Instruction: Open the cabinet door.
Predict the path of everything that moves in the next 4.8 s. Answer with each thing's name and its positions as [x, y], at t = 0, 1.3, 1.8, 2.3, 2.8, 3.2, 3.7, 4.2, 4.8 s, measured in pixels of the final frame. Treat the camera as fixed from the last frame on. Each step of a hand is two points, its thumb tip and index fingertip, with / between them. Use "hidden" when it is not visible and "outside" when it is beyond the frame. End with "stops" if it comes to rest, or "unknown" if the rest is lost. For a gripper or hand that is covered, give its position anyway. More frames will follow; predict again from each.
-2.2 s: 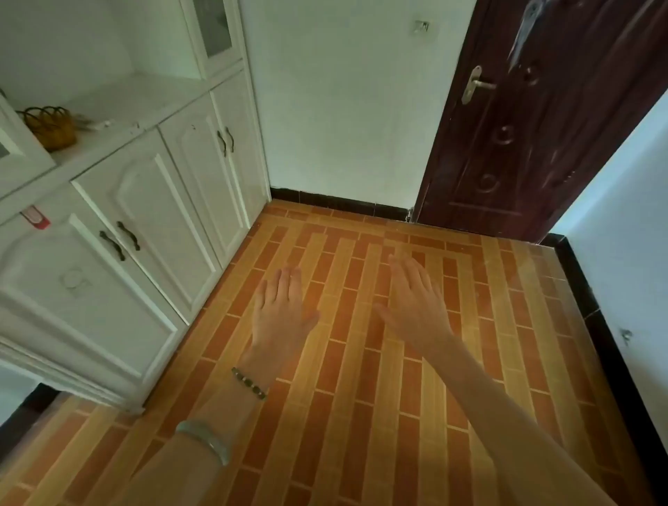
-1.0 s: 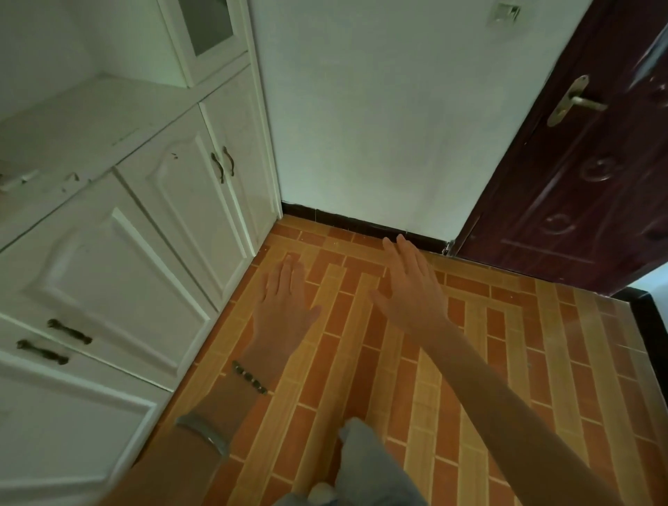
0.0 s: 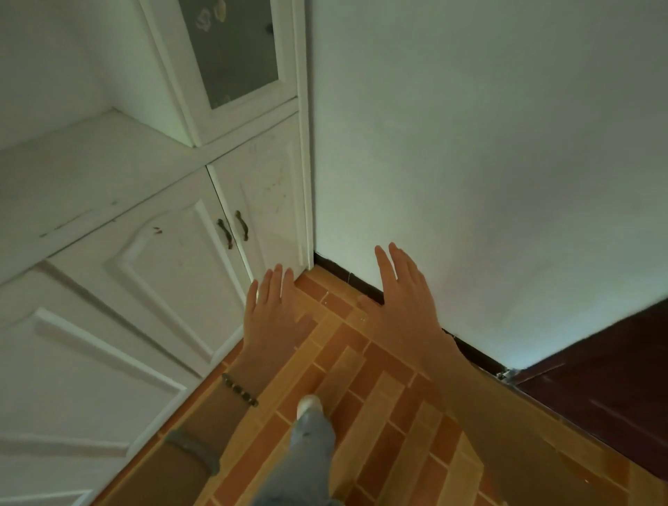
white cabinet door with glass pane: [234, 47] [234, 47] [234, 47] [234, 47] outside outside outside outside outside
left hand: [314, 303]/[287, 262] [254, 134]/[221, 105] [153, 6]/outside outside outside outside outside outside outside
right hand: [355, 287]/[379, 243] [264, 128]/[265, 96] [171, 7]/outside outside outside outside outside outside outside

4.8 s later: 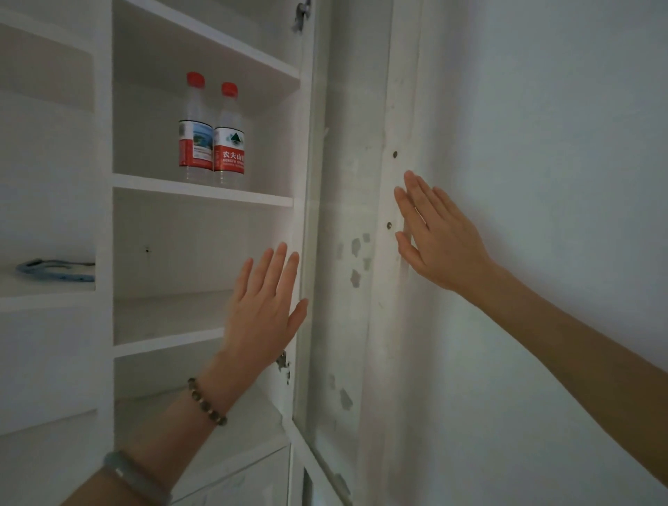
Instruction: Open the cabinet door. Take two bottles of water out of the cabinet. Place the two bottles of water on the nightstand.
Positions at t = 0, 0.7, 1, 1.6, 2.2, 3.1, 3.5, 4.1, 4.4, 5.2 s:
white cabinet door with glass pane: [353, 203] [360, 207] [362, 190] [362, 190] [362, 190] [362, 190] [362, 190] [362, 190] hidden hidden
red-capped water bottle with lake picture label: [196, 130] [196, 130] [196, 130] [196, 130] [197, 133] [184, 115] [143, 118] outside hidden hidden
red-capped water bottle with green mountain logo: [229, 138] [229, 138] [229, 138] [229, 138] [228, 139] [231, 123] [217, 131] [100, 242] outside hidden
left hand: [303, 297]/[287, 258] [331, 305]/[305, 264] [325, 303]/[299, 263] [252, 218]/[224, 174] [208, 147]/[180, 124] [203, 132]/[175, 114] [168, 142]/[125, 113] outside unknown
right hand: [401, 225]/[404, 186] [427, 228]/[432, 190] [415, 237]/[426, 200] [273, 206]/[283, 173] [230, 155]/[247, 140] [215, 139]/[234, 129] [201, 152]/[223, 138] [72, 292]/[114, 240] outside unknown

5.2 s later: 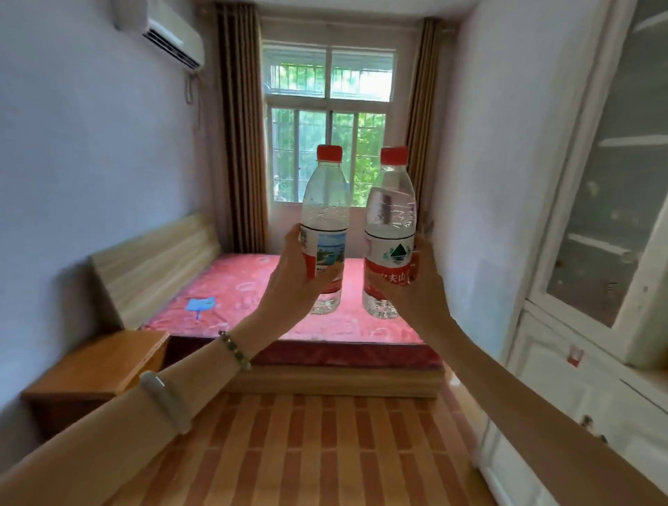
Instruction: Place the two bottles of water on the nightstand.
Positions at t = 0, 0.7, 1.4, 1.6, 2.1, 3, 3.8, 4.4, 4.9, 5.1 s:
red-capped water bottle with lake picture label: [325, 232] [160, 238] [138, 238] [121, 236] [94, 244] [79, 302] [82, 363] [88, 365] stops
red-capped water bottle with green mountain logo: [389, 234] [211, 233] [168, 235] [152, 232] [127, 240] [97, 294] [103, 349] stops
left hand: [343, 266]/[319, 224] [176, 257]/[150, 229] [154, 246]/[134, 232] [137, 241]/[116, 229] [109, 243]/[89, 235] [101, 288]/[78, 289] [101, 347]/[80, 349] [98, 331]/[69, 333] [85, 293]/[54, 284] [78, 286]/[44, 276]
right hand: [366, 275]/[401, 233] [194, 259]/[218, 227] [162, 249]/[173, 227] [147, 241]/[157, 224] [125, 244]/[131, 228] [101, 287]/[98, 276] [105, 344]/[101, 333] [108, 321]/[101, 312] [90, 276]/[71, 264] [81, 270]/[59, 256]

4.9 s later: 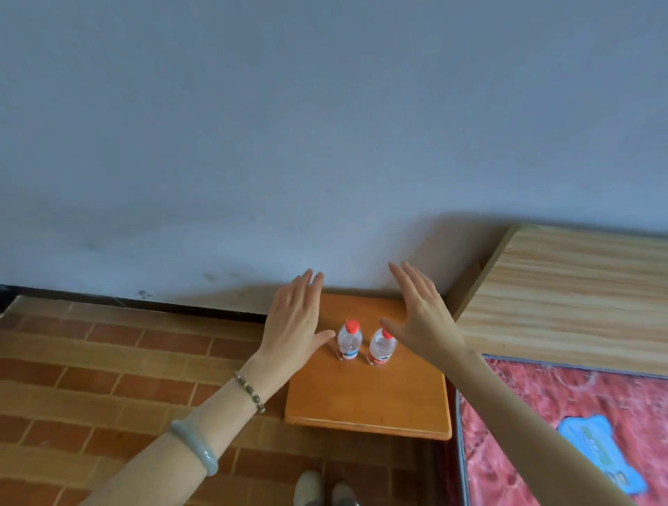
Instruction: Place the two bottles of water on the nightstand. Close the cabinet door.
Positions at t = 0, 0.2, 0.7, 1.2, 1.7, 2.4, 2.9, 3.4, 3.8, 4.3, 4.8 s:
left hand: [332, 337]/[316, 277] [303, 334]/[271, 270] [137, 450]/outside unknown
right hand: [377, 317]/[390, 260] [342, 312]/[347, 244] [154, 430]/[99, 352] outside unknown

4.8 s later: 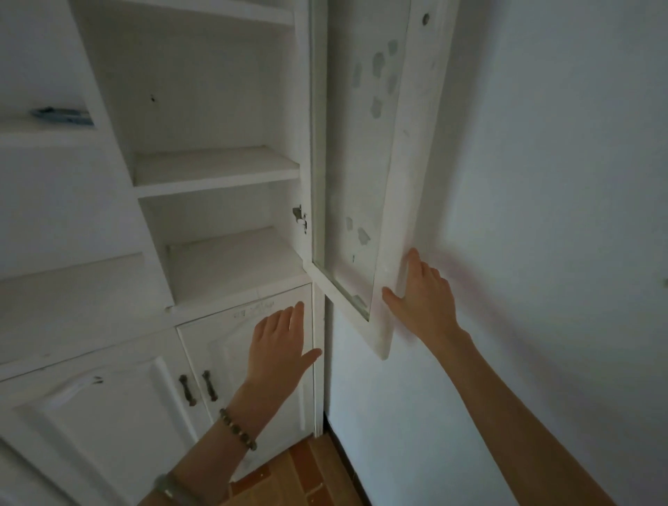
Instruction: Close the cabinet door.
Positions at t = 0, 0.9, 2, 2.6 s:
white cabinet door with glass pane: [363, 136] [262, 137] [239, 134] [239, 133]
left hand: [324, 345]/[299, 299] [202, 351]/[154, 311] [139, 296]/[102, 261] [139, 293]/[105, 256]
right hand: [384, 286]/[415, 248] [218, 321]/[237, 263] [155, 287]/[152, 239] [153, 281]/[151, 234]

